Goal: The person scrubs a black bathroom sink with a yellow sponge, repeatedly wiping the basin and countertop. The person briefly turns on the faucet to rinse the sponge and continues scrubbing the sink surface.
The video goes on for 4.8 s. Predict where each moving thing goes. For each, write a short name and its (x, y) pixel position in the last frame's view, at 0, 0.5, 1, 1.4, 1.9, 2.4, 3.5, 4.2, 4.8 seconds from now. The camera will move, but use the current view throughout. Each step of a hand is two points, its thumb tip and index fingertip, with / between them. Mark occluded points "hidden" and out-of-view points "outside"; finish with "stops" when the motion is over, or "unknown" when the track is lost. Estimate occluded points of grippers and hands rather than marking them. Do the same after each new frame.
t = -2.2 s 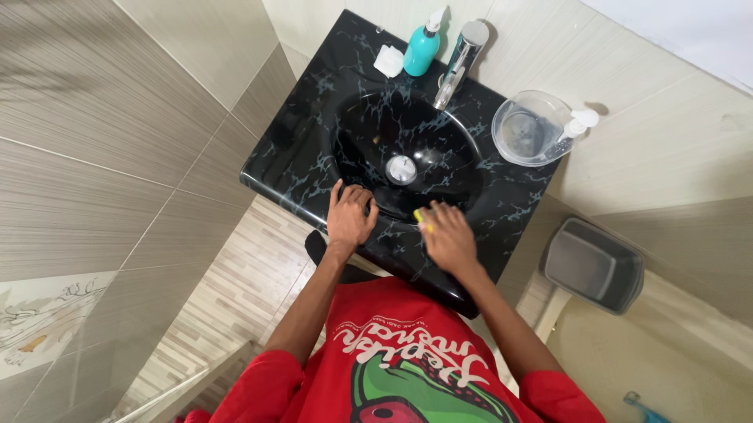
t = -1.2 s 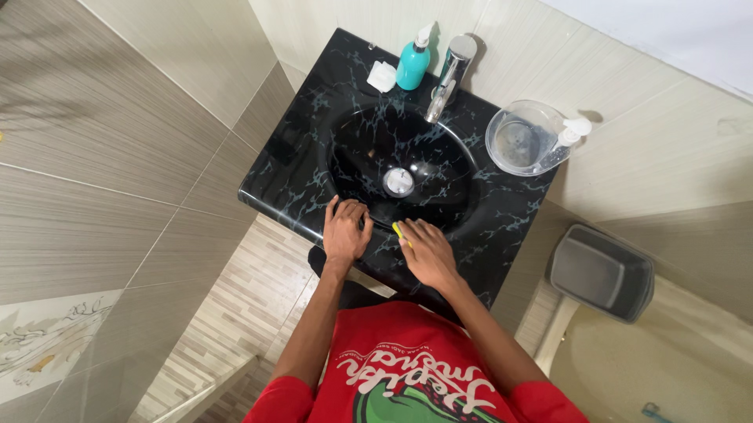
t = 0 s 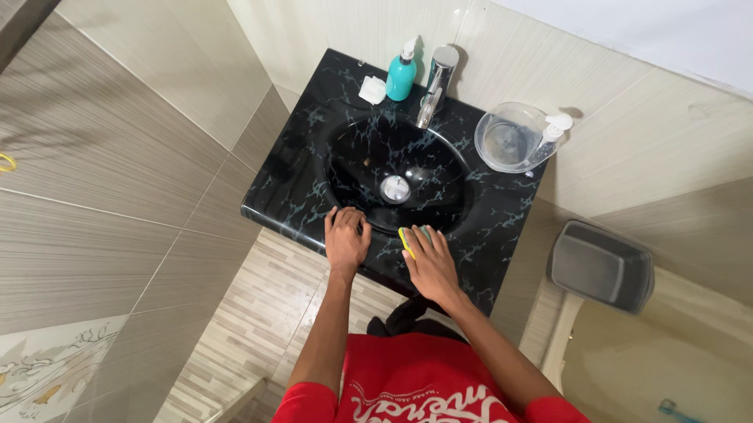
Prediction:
yellow and green sponge: (407, 240) (405, 233) (421, 231) (428, 228) (413, 234) (420, 241) (406, 241) (409, 226) (403, 227)
right hand: (406, 252)/(407, 229) (409, 241)/(407, 225) (423, 236)/(421, 221) (429, 234)/(427, 219) (417, 241)/(414, 225) (426, 247)/(422, 232) (410, 248)/(408, 232) (413, 230)/(411, 221) (403, 231)/(401, 222)

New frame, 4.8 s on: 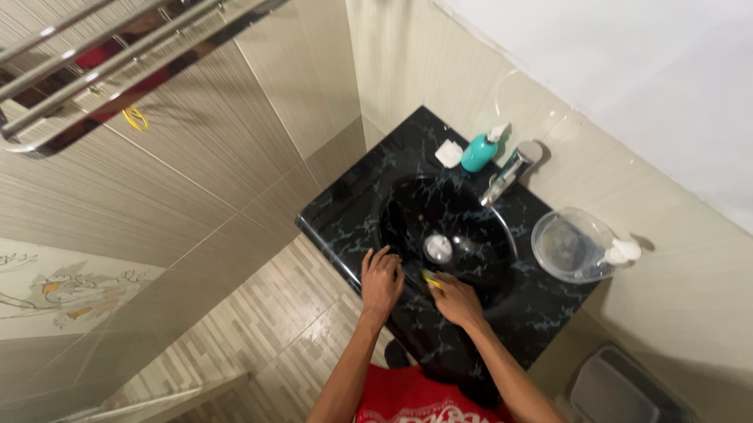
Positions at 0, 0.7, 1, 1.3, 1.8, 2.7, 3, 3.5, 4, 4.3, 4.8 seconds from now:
yellow and green sponge: (432, 280) (437, 281) (460, 270) (443, 282) (442, 285) (459, 274) (462, 282) (457, 285) (446, 288) (459, 272) (467, 269)
left hand: (401, 266)/(400, 260) (434, 306)/(433, 284) (434, 302)/(432, 284) (431, 300)/(433, 283) (432, 297)/(433, 282) stops
right hand: (431, 284)/(431, 274) (443, 295)/(442, 280) (455, 282)/(456, 270) (447, 293)/(445, 280) (444, 296)/(443, 280) (453, 284)/(451, 272) (462, 291)/(462, 277) (459, 296)/(459, 282) (447, 300)/(449, 282) (451, 283)/(454, 271) (459, 281)/(463, 267)

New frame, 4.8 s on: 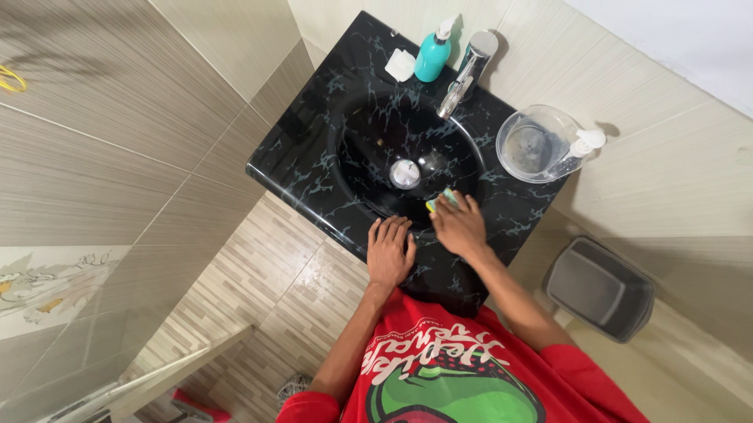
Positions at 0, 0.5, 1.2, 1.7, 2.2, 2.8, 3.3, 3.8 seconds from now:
yellow and green sponge: (439, 201) (430, 210) (421, 214) (421, 213) (421, 212) (422, 214) stops
right hand: (433, 215)/(435, 201) (433, 222)/(431, 209) (419, 226)/(422, 214) (420, 226)/(422, 212) (419, 225)/(422, 213) (420, 226)/(421, 216) (421, 228)/(422, 218) (426, 229)/(423, 221)

